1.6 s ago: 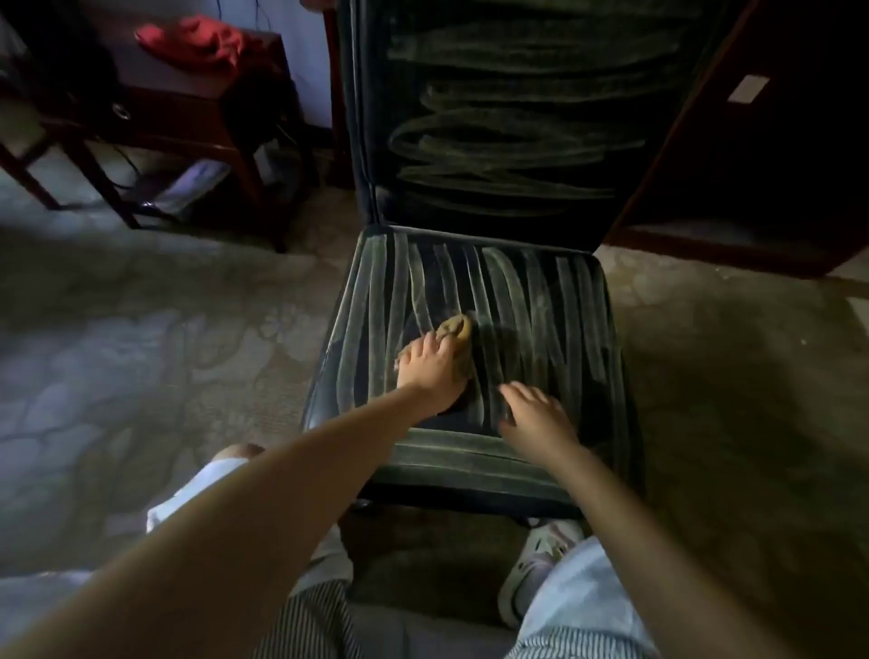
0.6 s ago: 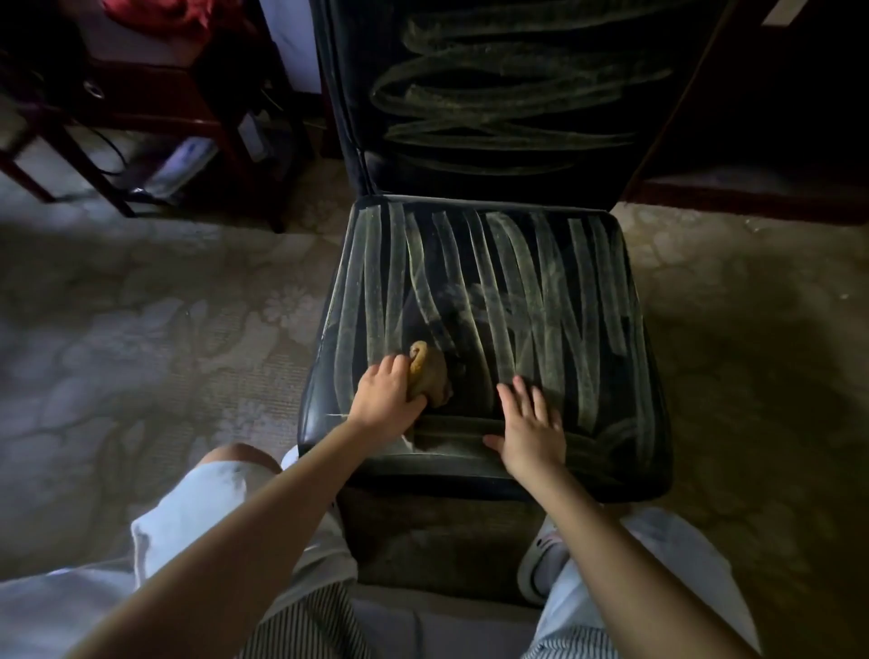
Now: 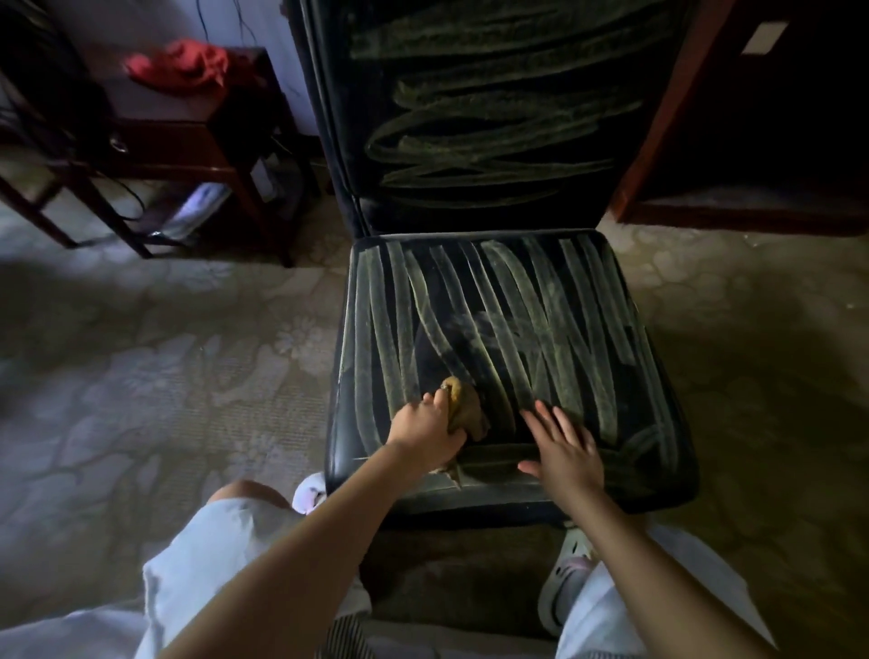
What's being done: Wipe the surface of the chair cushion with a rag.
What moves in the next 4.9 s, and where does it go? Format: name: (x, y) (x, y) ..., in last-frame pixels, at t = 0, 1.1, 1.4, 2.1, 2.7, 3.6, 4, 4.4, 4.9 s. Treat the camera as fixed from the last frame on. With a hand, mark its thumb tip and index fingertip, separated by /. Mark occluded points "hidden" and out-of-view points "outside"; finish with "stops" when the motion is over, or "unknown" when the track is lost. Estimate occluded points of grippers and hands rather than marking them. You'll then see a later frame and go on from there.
yellowish-brown rag: (462, 410) (326, 401) (309, 369) (322, 341) (343, 388) (313, 324) (333, 350) (354, 396) (310, 298)
black swivel chair: (500, 326) (469, 325) (452, 315) (445, 311) (450, 321) stops
left hand: (462, 422)/(445, 384) (321, 397)/(308, 370) (287, 327)/(287, 350) (302, 321)/(312, 325) (347, 383)/(353, 386) (312, 319)/(309, 316) (337, 349)/(335, 341) (364, 389)/(361, 381) (313, 288)/(300, 285)
right hand: (517, 456)/(524, 402) (409, 383)/(397, 355) (357, 348)/(350, 321) (362, 354)/(359, 331) (361, 349)/(357, 331) (366, 347)/(358, 332) (365, 347)/(359, 332) (366, 345)/(359, 332) (394, 347)/(390, 324)

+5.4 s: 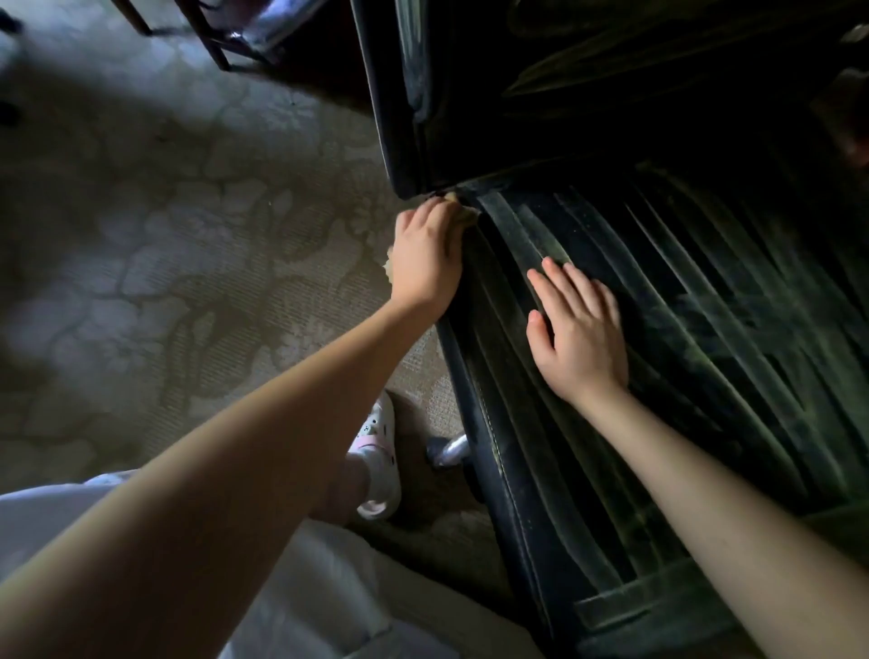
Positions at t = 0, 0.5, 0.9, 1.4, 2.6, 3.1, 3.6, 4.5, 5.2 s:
yellowish-brown rag: (437, 228) (500, 354) (446, 198) (461, 243) (462, 221) (512, 330) (412, 322) (449, 368) (458, 265)
black swivel chair: (652, 312) (657, 323) (650, 315) (654, 310) (674, 322) (683, 335) (678, 322) (661, 303) (664, 306)
left hand: (453, 225)/(454, 207) (506, 349)/(519, 339) (466, 172)/(458, 164) (509, 244)/(510, 229) (506, 213)/(504, 195) (584, 353)/(584, 339) (414, 296)/(410, 277) (455, 376)/(451, 354) (469, 261)/(460, 244)
right hand: (534, 310)/(533, 272) (544, 306)/(533, 270) (551, 305)/(543, 271) (550, 302)/(548, 266) (602, 348)/(604, 312) (611, 346)/(610, 310) (610, 343)/(609, 310) (598, 329)/(606, 299) (602, 329)/(605, 298)

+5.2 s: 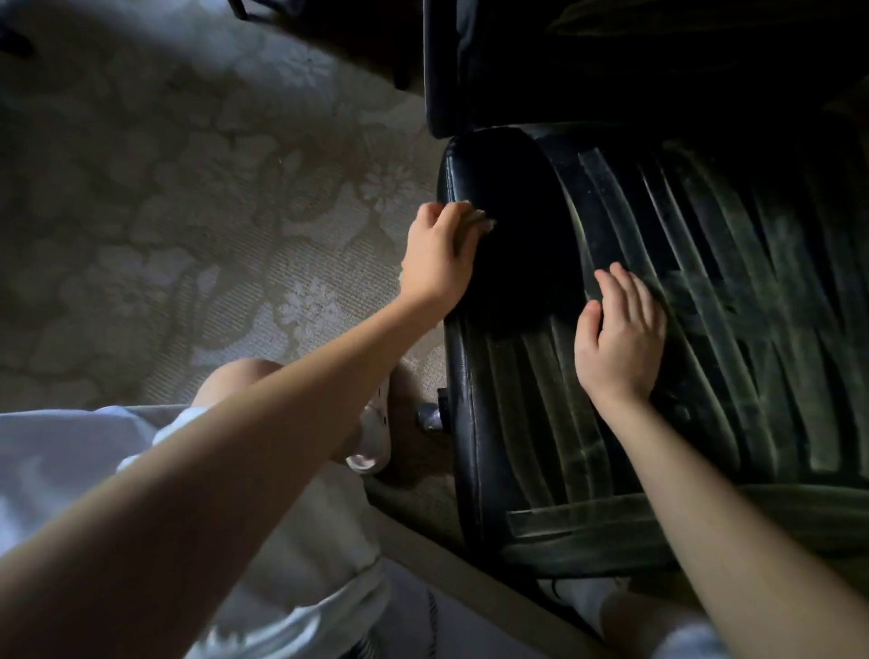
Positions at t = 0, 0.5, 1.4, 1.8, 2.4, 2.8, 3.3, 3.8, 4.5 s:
yellowish-brown rag: (464, 228) (481, 346) (478, 211) (485, 336) (536, 216) (510, 216) (540, 356) (549, 225) (535, 211)
left hand: (476, 225)/(468, 208) (487, 352)/(488, 329) (511, 206)/(507, 175) (533, 360)/(537, 341) (556, 216)/(545, 183) (557, 221)/(554, 181) (588, 396)/(601, 363) (571, 184)/(577, 158) (575, 222)/(577, 196)
right hand: (596, 299)/(602, 271) (594, 300)/(603, 273) (593, 298)/(601, 270) (595, 294)/(599, 270) (641, 356)/(640, 325) stops

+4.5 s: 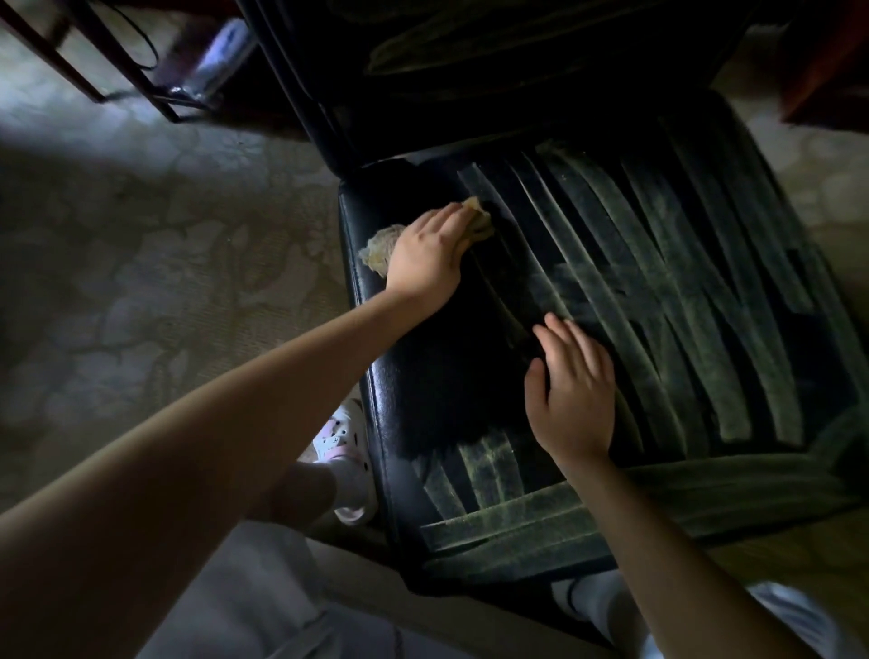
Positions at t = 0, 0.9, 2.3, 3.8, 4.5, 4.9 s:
yellowish-brown rag: (424, 238) (429, 176) (464, 409) (464, 439) (389, 429) (470, 481)
left hand: (460, 240)/(460, 215) (434, 165)/(428, 134) (518, 449)/(538, 430) (519, 479)/(551, 458) (391, 447)/(389, 406) (546, 494)/(561, 444)
right hand: (540, 353)/(539, 326) (544, 354)/(542, 321) (586, 422)/(597, 382) (574, 473)/(580, 427) (518, 509)/(576, 442) (538, 510)/(576, 447)

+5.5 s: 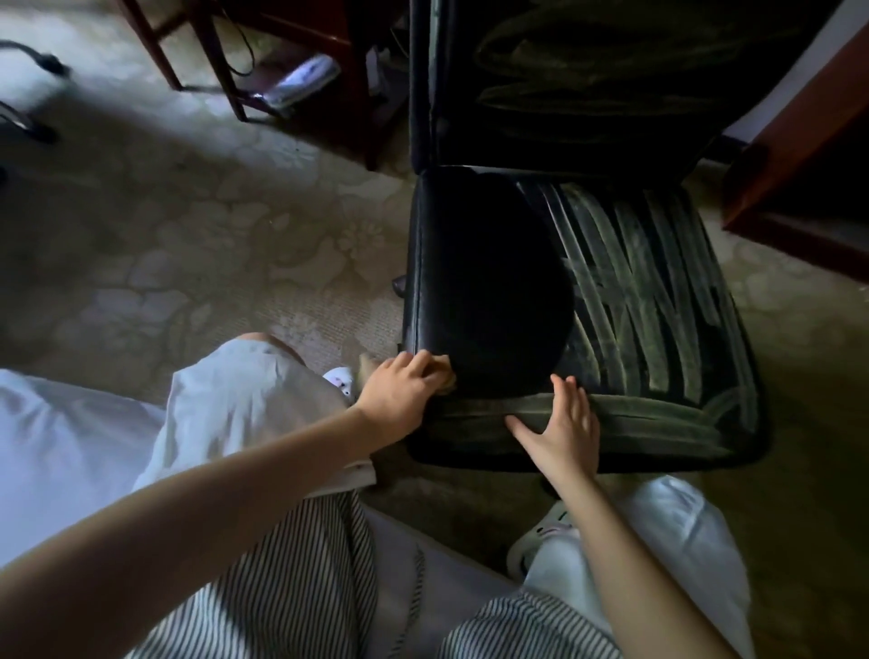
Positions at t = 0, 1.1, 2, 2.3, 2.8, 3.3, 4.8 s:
yellowish-brown rag: (414, 371) (397, 346) (357, 312) (359, 287) (403, 314) (368, 234) (408, 214)
left hand: (425, 391)/(450, 362) (405, 351)/(409, 338) (361, 316)/(356, 294) (363, 291)/(363, 274) (411, 317)/(411, 296) (379, 213)/(370, 209) (436, 205)/(432, 190)
right hand: (510, 412)/(560, 370) (439, 411)/(468, 341) (430, 349)/(465, 285) (436, 361)/(460, 292) (426, 317)/(455, 261) (472, 306)/(485, 274) (480, 301)/(486, 277)

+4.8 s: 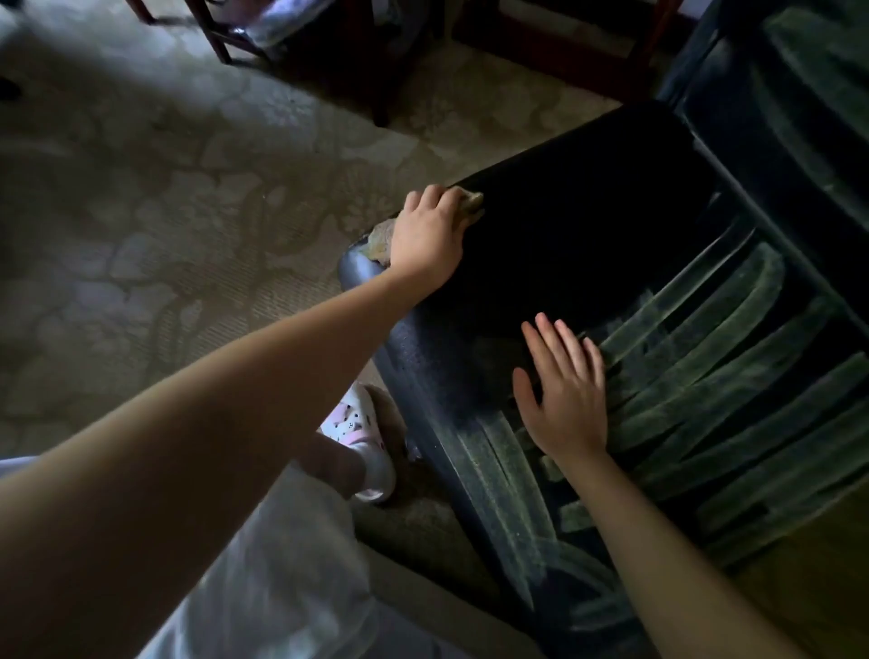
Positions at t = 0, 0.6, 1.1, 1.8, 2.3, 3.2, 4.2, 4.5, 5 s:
yellowish-brown rag: (421, 226) (462, 417) (475, 286) (516, 411) (528, 284) (593, 452) (600, 334) (618, 430) (589, 212)
black swivel chair: (631, 319) (634, 332) (657, 339) (664, 340) (673, 347) (683, 358) (669, 352) (669, 351) (678, 352)
left hand: (460, 215)/(456, 191) (502, 435)/(509, 402) (510, 265)/(499, 230) (557, 430)/(568, 394) (556, 265)/(554, 236) (629, 442)/(630, 438) (656, 359)/(651, 323) (664, 460)/(673, 436) (651, 203)/(651, 176)
right hand: (519, 363)/(528, 321) (535, 368)/(536, 332) (647, 395)/(658, 355) (648, 395)/(656, 360) (655, 393)/(655, 359) (682, 392)/(684, 357) (723, 381)/(722, 353) (740, 384)/(735, 353) (732, 381)/(739, 344)

